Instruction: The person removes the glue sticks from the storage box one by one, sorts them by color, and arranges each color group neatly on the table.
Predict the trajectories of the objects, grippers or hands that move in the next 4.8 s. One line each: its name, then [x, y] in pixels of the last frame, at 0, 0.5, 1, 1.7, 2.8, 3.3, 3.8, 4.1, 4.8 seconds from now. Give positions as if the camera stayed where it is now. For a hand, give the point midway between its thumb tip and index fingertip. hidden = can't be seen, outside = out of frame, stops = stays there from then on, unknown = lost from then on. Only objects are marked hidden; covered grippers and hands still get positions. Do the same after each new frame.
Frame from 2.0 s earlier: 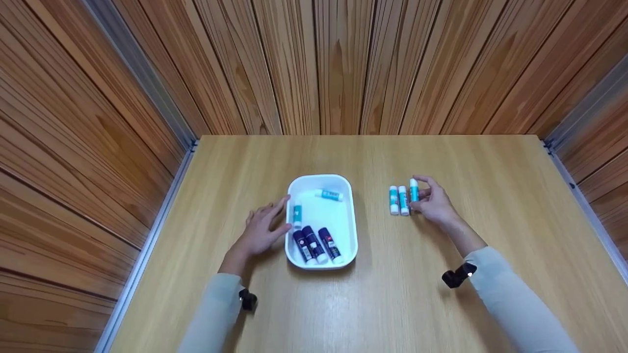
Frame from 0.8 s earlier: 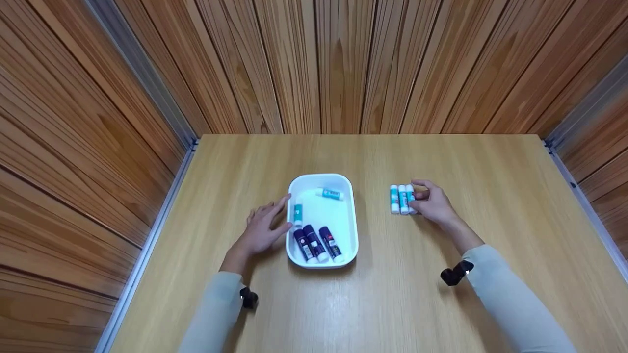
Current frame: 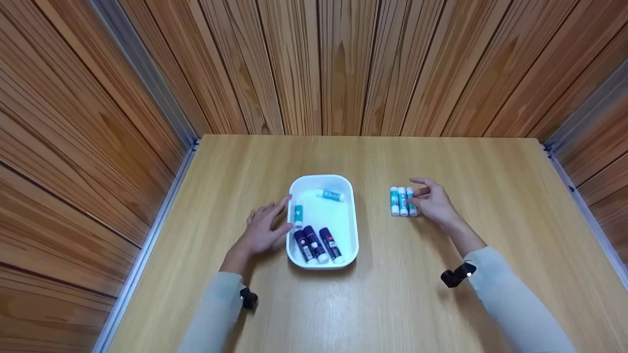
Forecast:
right hand: [414, 190] [390, 195] [364, 195] [328, 197] [309, 205] [302, 210] [301, 213] [304, 213] [306, 209]

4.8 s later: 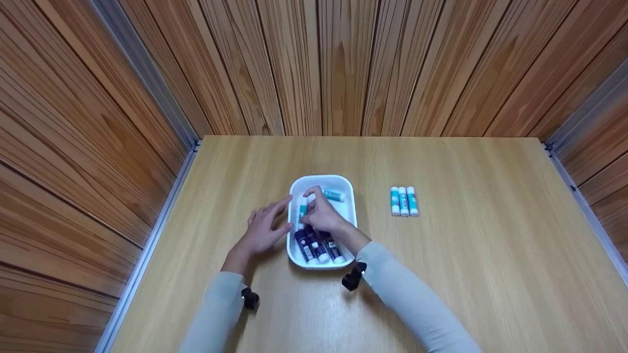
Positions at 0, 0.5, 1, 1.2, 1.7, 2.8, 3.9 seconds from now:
teal and white glue stick: [303, 210] [306, 206] [310, 205] [315, 205] [329, 198] [387, 193] [422, 196]
right hand: [306, 209] [310, 206] [313, 204] [318, 204] [332, 197] [390, 191] [427, 192]

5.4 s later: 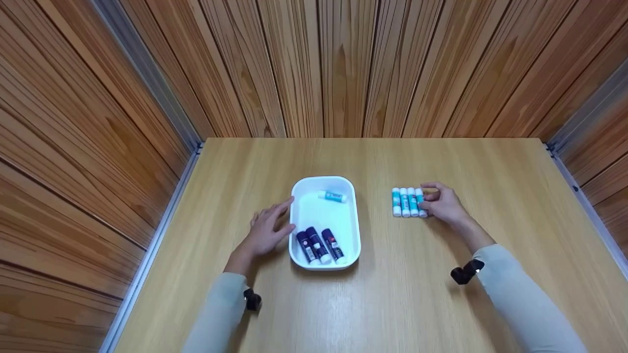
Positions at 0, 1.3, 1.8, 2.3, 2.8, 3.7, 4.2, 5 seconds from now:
teal and white glue stick: [333, 196] [333, 196] [333, 196] [333, 196] [333, 196] [328, 197] [312, 218] [312, 218]
right hand: [425, 195] [380, 191] [357, 189] [333, 190] [321, 193] [320, 194] [320, 195] [311, 212]

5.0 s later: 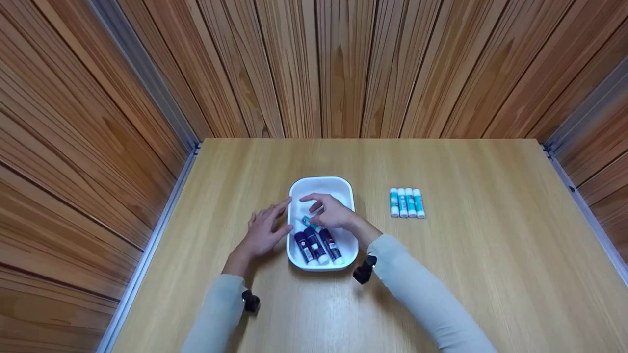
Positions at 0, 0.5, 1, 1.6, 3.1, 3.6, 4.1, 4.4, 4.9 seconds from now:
teal and white glue stick: [309, 223] [309, 223] [310, 224] [310, 217] [314, 211] [329, 201] [347, 194] [359, 194] [380, 194]
right hand: [309, 213] [309, 221] [311, 224] [311, 216] [314, 212] [329, 200] [349, 193] [361, 192] [382, 192]

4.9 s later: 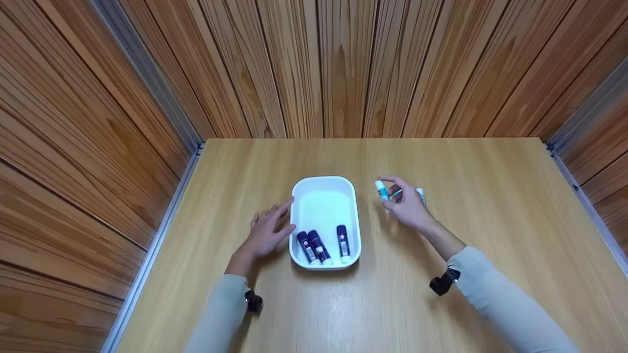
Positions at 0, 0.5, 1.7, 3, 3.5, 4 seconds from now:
teal and white glue stick: [383, 193] [409, 191] [430, 197] [428, 201] stops
right hand: [385, 191] [411, 189] [435, 192] [432, 196] [431, 191] [413, 197]

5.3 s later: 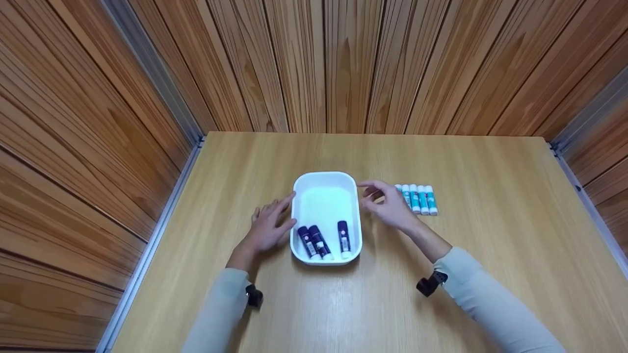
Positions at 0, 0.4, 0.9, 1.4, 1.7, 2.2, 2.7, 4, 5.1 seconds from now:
dark purple glue stick: [320, 243] [320, 243] [320, 243] [320, 243] [320, 243] [320, 243] [318, 241] [319, 235] [352, 223]
right hand: [364, 194] [348, 195] [331, 205] [320, 218] [315, 228] [314, 236] [317, 240] [316, 231] [349, 216]

